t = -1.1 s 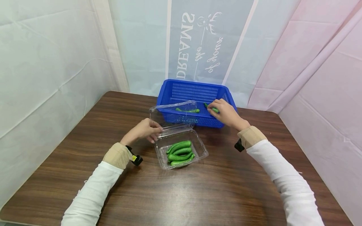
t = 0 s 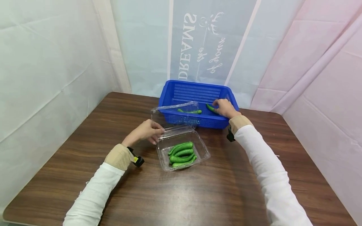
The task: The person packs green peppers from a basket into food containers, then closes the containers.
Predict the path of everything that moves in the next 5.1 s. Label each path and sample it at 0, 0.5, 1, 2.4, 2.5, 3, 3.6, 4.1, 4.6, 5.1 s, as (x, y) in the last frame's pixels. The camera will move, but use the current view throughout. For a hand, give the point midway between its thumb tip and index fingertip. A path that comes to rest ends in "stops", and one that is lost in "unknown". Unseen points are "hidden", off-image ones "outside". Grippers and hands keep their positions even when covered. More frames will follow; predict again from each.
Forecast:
green pepper: (212, 109) (211, 108) (212, 111) (211, 103) (211, 103) (211, 98) (216, 102) (208, 120) (188, 138) (182, 154)
right hand: (217, 107) (217, 109) (217, 111) (218, 106) (218, 105) (218, 102) (223, 107) (215, 122) (198, 139) (191, 153)

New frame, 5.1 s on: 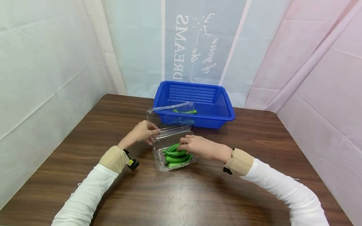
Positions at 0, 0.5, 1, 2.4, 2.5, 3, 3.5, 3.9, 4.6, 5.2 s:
right hand: (185, 152) (185, 156) (184, 151) (196, 109) (197, 109) (196, 105) (196, 107) (195, 112) stops

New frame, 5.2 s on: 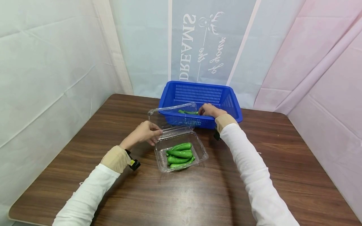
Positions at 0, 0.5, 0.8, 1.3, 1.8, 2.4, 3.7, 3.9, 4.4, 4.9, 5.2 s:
green pepper: (184, 113) (184, 113) (192, 113) (202, 107) (206, 106) (208, 117) (182, 139) (179, 140) stops
right hand: (203, 115) (202, 114) (204, 113) (211, 108) (216, 107) (218, 117) (193, 140) (189, 141) stops

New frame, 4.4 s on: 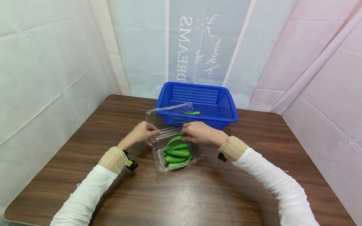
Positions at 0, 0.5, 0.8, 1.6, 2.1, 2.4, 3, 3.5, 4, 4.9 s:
right hand: (184, 140) (184, 142) (185, 142) (190, 135) (195, 125) (197, 118) (195, 112) (197, 113) (197, 115) (198, 120)

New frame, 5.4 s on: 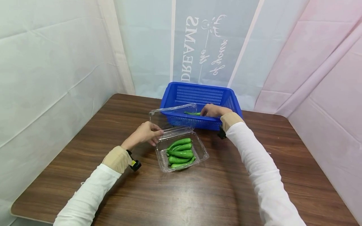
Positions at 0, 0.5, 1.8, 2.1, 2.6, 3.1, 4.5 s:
green pepper: hidden (201, 114) (207, 111) (210, 114) (208, 122) (196, 139) (181, 148)
right hand: (205, 118) (209, 115) (219, 112) (222, 113) (219, 123) (208, 140) (191, 150)

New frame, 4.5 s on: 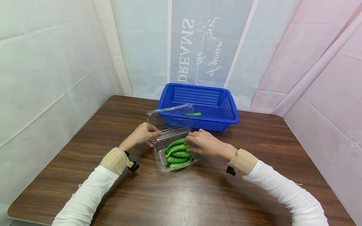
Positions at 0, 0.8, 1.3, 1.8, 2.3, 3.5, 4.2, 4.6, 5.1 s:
right hand: (188, 150) (196, 131) (201, 111) (194, 107) (188, 114) (188, 115) (188, 116) (190, 115) (196, 113)

